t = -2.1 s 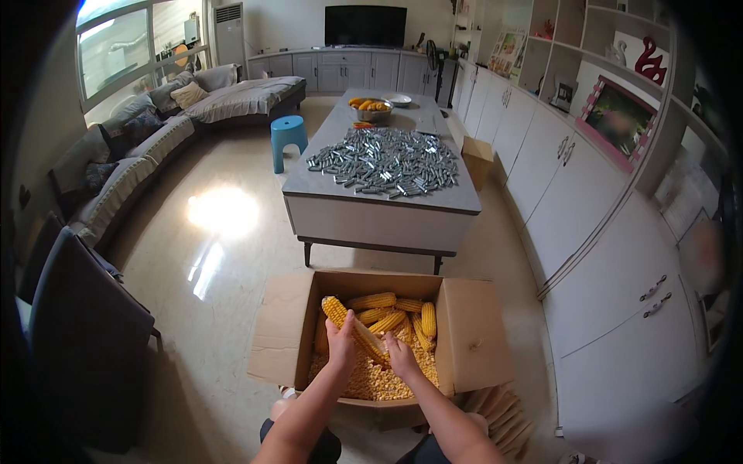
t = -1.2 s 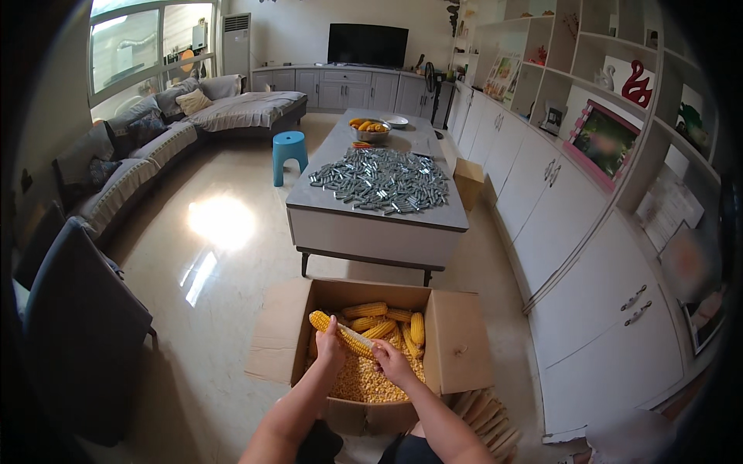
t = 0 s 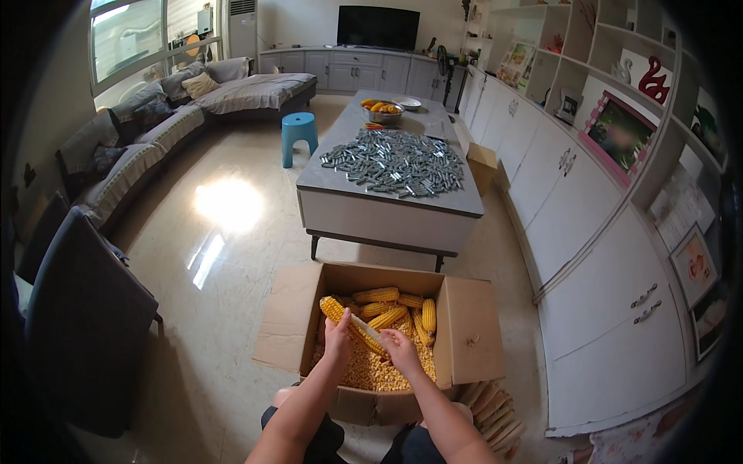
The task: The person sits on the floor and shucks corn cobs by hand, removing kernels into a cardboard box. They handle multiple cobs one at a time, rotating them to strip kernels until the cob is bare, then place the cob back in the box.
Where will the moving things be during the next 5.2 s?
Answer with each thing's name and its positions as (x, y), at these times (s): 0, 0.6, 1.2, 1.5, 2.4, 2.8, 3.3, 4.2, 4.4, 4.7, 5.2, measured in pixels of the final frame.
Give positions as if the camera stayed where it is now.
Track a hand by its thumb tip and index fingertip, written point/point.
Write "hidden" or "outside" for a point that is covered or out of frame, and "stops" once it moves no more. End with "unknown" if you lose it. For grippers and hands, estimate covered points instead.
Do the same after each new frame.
left hand: (345, 310)/(343, 311) (354, 313)/(349, 312) (358, 312)/(348, 313) (342, 304)/(340, 309) (334, 300)/(335, 307) (341, 305)/(339, 306) (356, 312)/(346, 304) (363, 321)/(355, 314) (365, 319)/(355, 314) (362, 317)/(356, 315) (369, 323)/(360, 315)
right hand: (385, 333)/(386, 331) (362, 352)/(365, 347) (358, 356)/(365, 352) (354, 353)/(362, 353) (354, 358)/(367, 355) (353, 357)/(366, 355) (355, 353)/(365, 353) (361, 343)/(362, 351) (361, 342)/(360, 349) (359, 343)/(361, 353) (367, 337)/(363, 346)

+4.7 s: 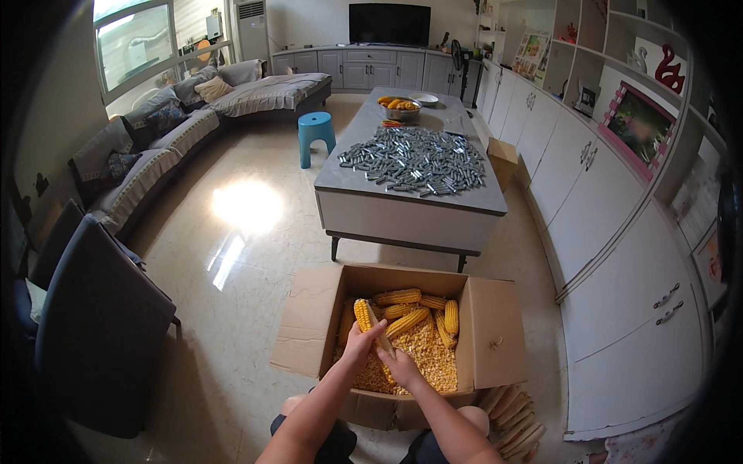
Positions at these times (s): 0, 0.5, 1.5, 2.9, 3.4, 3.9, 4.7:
left hand: (382, 322)/(377, 320) (390, 328)/(381, 319) (379, 316)/(374, 317) (356, 307)/(355, 313) (361, 307)/(365, 308) (360, 308)/(360, 309) (352, 303)/(352, 307)
right hand: (379, 348)/(382, 358) (388, 342)/(384, 351) (398, 334)/(393, 348) (392, 337)/(386, 338) (395, 335)/(397, 324) (378, 351)/(384, 348) (373, 357)/(379, 353)

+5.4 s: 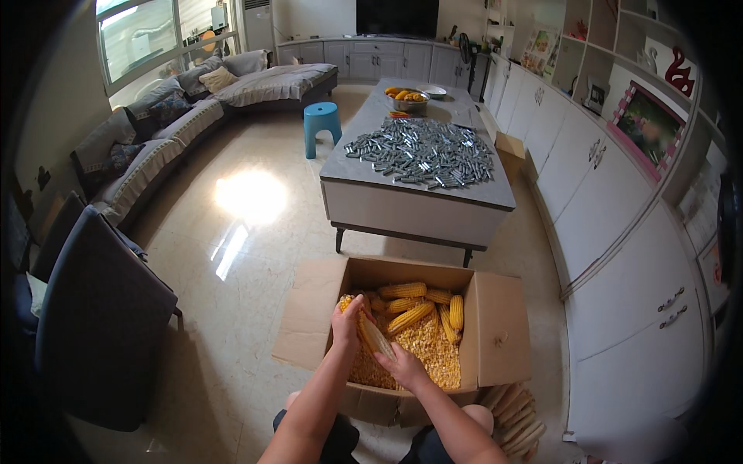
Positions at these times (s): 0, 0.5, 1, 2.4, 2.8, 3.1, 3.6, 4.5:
partly shelled yellow corn cob: (369, 331) (369, 328) (377, 326) (385, 326) (393, 328) stops
left hand: (360, 296)/(358, 303) (356, 295)/(359, 299) (381, 307)/(369, 301) (392, 318)/(385, 308) (403, 326)/(397, 313) (403, 322)/(394, 313) (404, 318)/(402, 319) (405, 315)/(396, 315)
right hand: (377, 355)/(387, 352) (379, 354)/(387, 350) (384, 348)/(391, 354) (395, 339)/(391, 332) (406, 338)/(393, 344) (406, 336)/(392, 347) (406, 338)/(395, 336) (418, 341)/(409, 343)

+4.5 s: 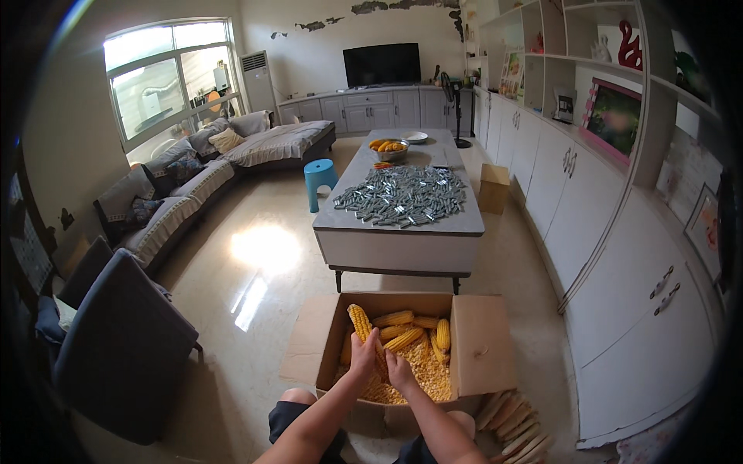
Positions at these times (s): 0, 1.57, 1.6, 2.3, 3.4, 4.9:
left hand: (374, 329)/(369, 330) (362, 324)/(374, 322) (361, 324)/(374, 321) (366, 316)/(363, 318) (357, 309)/(357, 312) (366, 325)/(365, 327)
right hand: (387, 350)/(384, 355) (380, 357)/(386, 347) (379, 357)/(385, 347) (375, 368)/(384, 353) (369, 369)/(384, 354) (371, 361)/(374, 365)

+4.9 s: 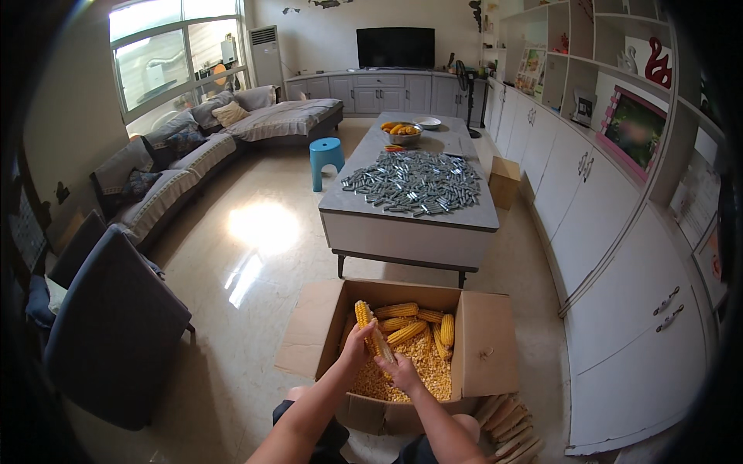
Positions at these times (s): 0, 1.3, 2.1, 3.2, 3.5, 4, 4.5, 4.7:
left hand: (375, 322)/(373, 323) (370, 325)/(370, 324) (369, 320)/(375, 324) (363, 321)/(369, 326) (360, 317)/(367, 323) (359, 318)/(366, 322) (356, 317)/(363, 320) (351, 315)/(361, 319)
right hand: (378, 360)/(379, 363) (369, 348)/(367, 350) (379, 346)/(374, 351) (380, 342)/(381, 352) (385, 339)/(382, 348) (388, 340)/(383, 349) (387, 341)/(384, 349) (387, 342)/(378, 353)

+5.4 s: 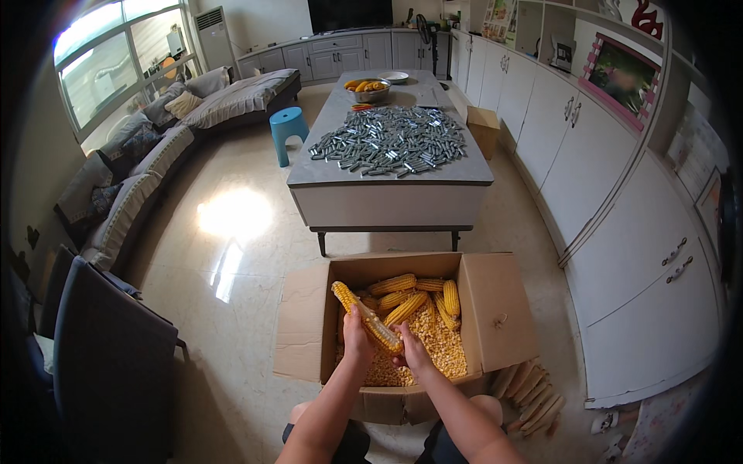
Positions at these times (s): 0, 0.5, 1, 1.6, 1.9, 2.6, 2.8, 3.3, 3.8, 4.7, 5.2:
left hand: (351, 306)/(362, 308) (347, 305)/(356, 307) (347, 303)/(358, 306) (344, 304)/(358, 306) (342, 304)/(357, 307) (388, 315)/(375, 305) (383, 313)/(377, 305) (353, 301)/(353, 297) (363, 304)/(356, 309) (345, 298)/(348, 307) (357, 301)/(355, 305)
right hand: (403, 326)/(392, 329) (393, 333)/(386, 331) (386, 341)/(376, 340) (394, 332)/(382, 339) (392, 334)/(382, 333) (389, 343)/(393, 334) (383, 346)/(392, 336) (381, 362)/(390, 345) (379, 368)/(390, 349) (383, 368)/(395, 346) (381, 365)/(395, 346)

